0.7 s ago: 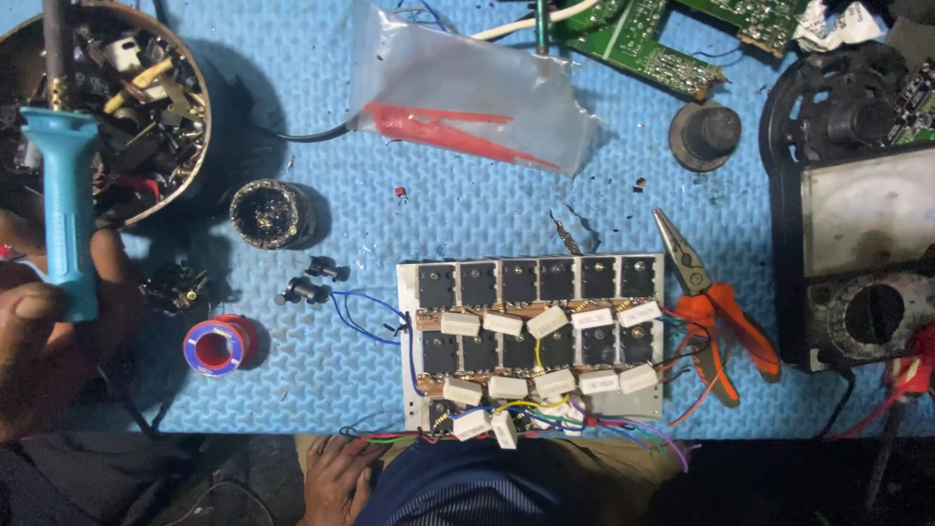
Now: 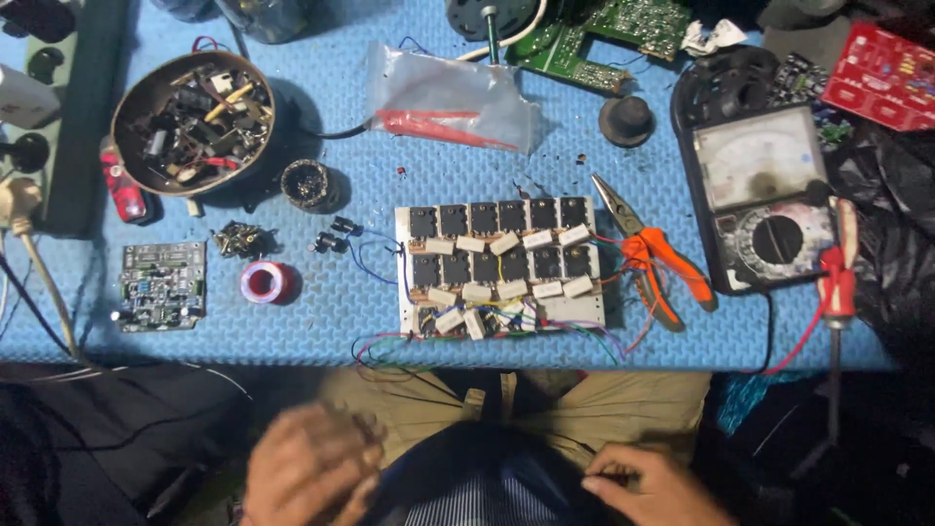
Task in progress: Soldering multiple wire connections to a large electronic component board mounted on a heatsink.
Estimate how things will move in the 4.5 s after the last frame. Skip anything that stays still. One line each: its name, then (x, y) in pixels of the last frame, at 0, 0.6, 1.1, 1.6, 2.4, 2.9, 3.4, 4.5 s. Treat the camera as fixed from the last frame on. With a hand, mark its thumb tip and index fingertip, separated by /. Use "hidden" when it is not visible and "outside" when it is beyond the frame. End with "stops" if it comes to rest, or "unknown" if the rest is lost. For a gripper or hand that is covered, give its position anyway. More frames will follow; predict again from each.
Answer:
transistor circuit board on aluminum heatsink: (500, 266) (500, 266) (503, 269) (507, 270) (518, 236) (516, 237) (512, 228) (516, 204)
left hand: (374, 480)/(374, 455) (396, 285)/(393, 270) (403, 307)/(393, 265) (407, 334)/(387, 288) (408, 271)/(386, 234) (404, 262)/(387, 186) (393, 259)/(383, 181) (384, 329)/(403, 326)
right hand: (589, 485)/(593, 485) (622, 310)/(626, 208) (610, 361)/(590, 201) (600, 345)/(627, 202) (598, 304)/(656, 188) (676, 208)/(651, 164) (625, 156)/(601, 138) (609, 147)/(587, 127)

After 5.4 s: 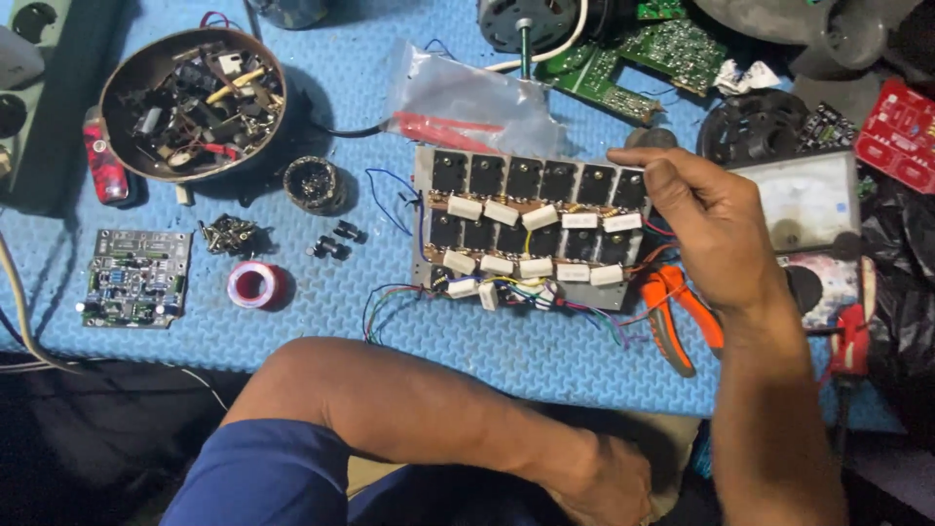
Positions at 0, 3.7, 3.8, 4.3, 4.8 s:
transistor circuit board on aluminum heatsink: (529, 228) (549, 225) (546, 225) (541, 234) (539, 240)

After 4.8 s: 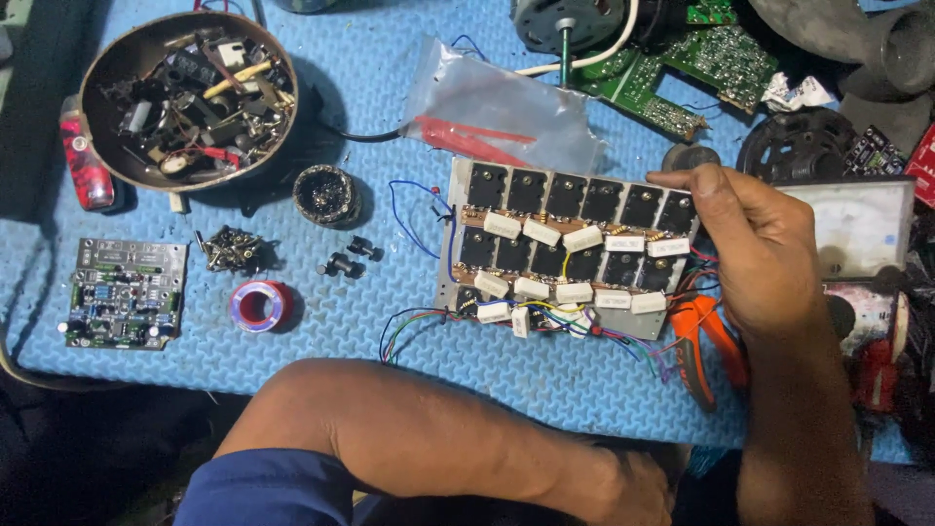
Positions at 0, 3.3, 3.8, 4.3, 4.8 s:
transistor circuit board on aluminum heatsink: (565, 247) (576, 241) (572, 244) (567, 247) (549, 257)

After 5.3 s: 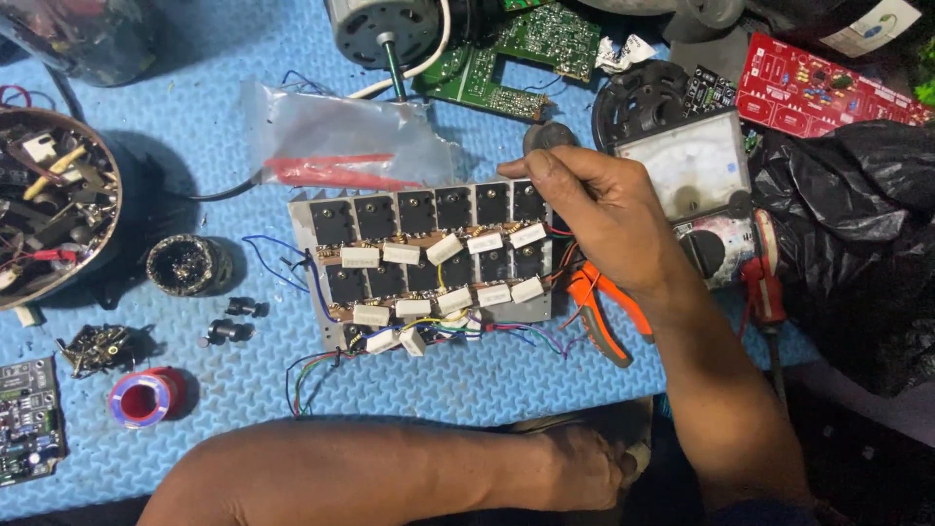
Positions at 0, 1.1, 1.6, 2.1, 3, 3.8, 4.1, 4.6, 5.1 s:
transistor circuit board on aluminum heatsink: (430, 263) (444, 260) (453, 252) (457, 254) (455, 265) (447, 271) stops
right hand: (534, 161)/(497, 163) (532, 152)/(500, 161) (547, 156)/(518, 159) (543, 162)/(517, 163) (564, 139)/(516, 171) (593, 125)/(503, 168) (590, 137)/(510, 176) stops

